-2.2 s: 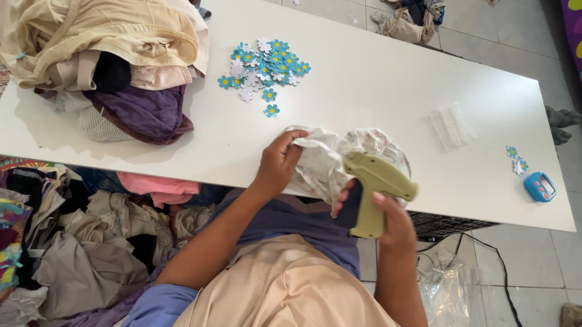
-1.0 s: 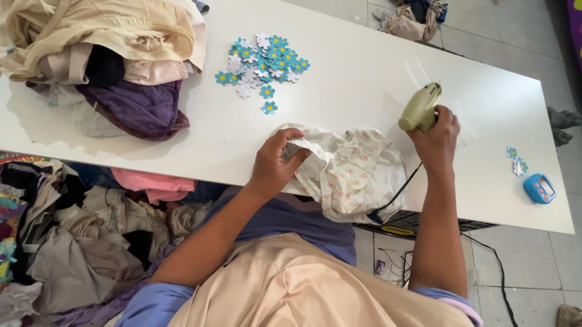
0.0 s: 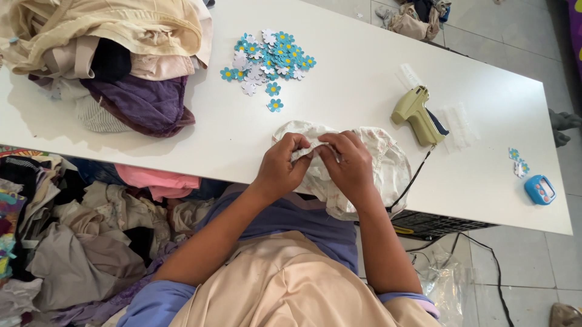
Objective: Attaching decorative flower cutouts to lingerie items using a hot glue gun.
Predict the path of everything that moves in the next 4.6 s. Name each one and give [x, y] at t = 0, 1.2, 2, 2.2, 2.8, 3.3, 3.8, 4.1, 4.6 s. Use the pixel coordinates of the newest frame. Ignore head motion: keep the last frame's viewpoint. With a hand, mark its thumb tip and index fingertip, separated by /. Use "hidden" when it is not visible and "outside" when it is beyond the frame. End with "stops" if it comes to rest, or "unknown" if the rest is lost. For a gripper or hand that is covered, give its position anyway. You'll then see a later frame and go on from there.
left hand: [310, 152]/[304, 150] [314, 156]/[313, 150] [315, 157]/[310, 152] [317, 157]/[314, 150] [314, 151]/[315, 151] stops
right hand: [320, 145]/[319, 139] [329, 145]/[323, 150] [319, 159]/[320, 152] [319, 159]/[322, 155] [329, 159]/[332, 151] [324, 158]/[327, 151] [327, 149]/[317, 147] [318, 141]/[317, 135] [313, 136]/[311, 134]

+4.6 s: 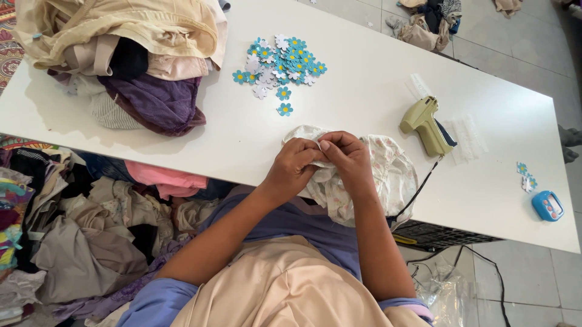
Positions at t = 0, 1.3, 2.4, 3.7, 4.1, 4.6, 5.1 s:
white floral underwear: [362, 175] [343, 157] stops
blue flower cutout: [284, 93] hidden [302, 81] [301, 96] stops
left hand: [322, 158]/[326, 159] [299, 92]/[307, 88] [300, 94]/[304, 80] [304, 97]/[306, 92] stops
right hand: [321, 141]/[319, 140] [333, 82]/[327, 75] [316, 90]/[312, 86] [305, 95]/[307, 89] [309, 94]/[313, 93] stops

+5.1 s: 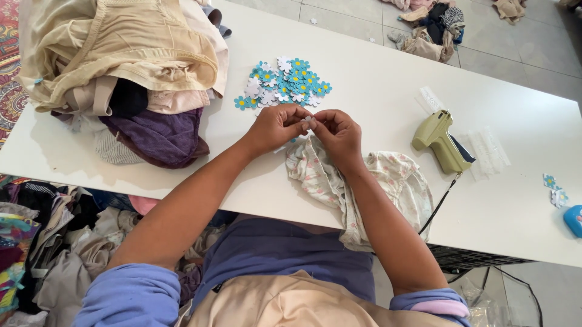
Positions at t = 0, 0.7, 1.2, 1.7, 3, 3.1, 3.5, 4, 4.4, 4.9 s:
white floral underwear: [355, 186] [352, 189] [352, 188] [352, 187] [375, 146] [364, 54] [66, 40] [69, 65] stops
blue flower cutout: [309, 123] [305, 135] [305, 139] [305, 135] hidden hidden [14, 85] [19, 129] hidden hidden
left hand: [310, 125]/[313, 118] [305, 126]/[309, 131] [308, 132]/[308, 133] [305, 129]/[306, 134] [302, 132]/[311, 128] [304, 134]/[312, 131] [289, 128]/[296, 129] [290, 105]/[294, 99] [251, 141]/[255, 144] [140, 251]/[128, 246]
right hand: [311, 122]/[316, 117] [308, 131]/[313, 126] [307, 134]/[312, 130] [313, 125]/[311, 127] [423, 90]/[418, 84] outside [139, 89]/[111, 73] [243, 162]/[253, 134] [295, 179]/[307, 160] [299, 183]/[309, 168]

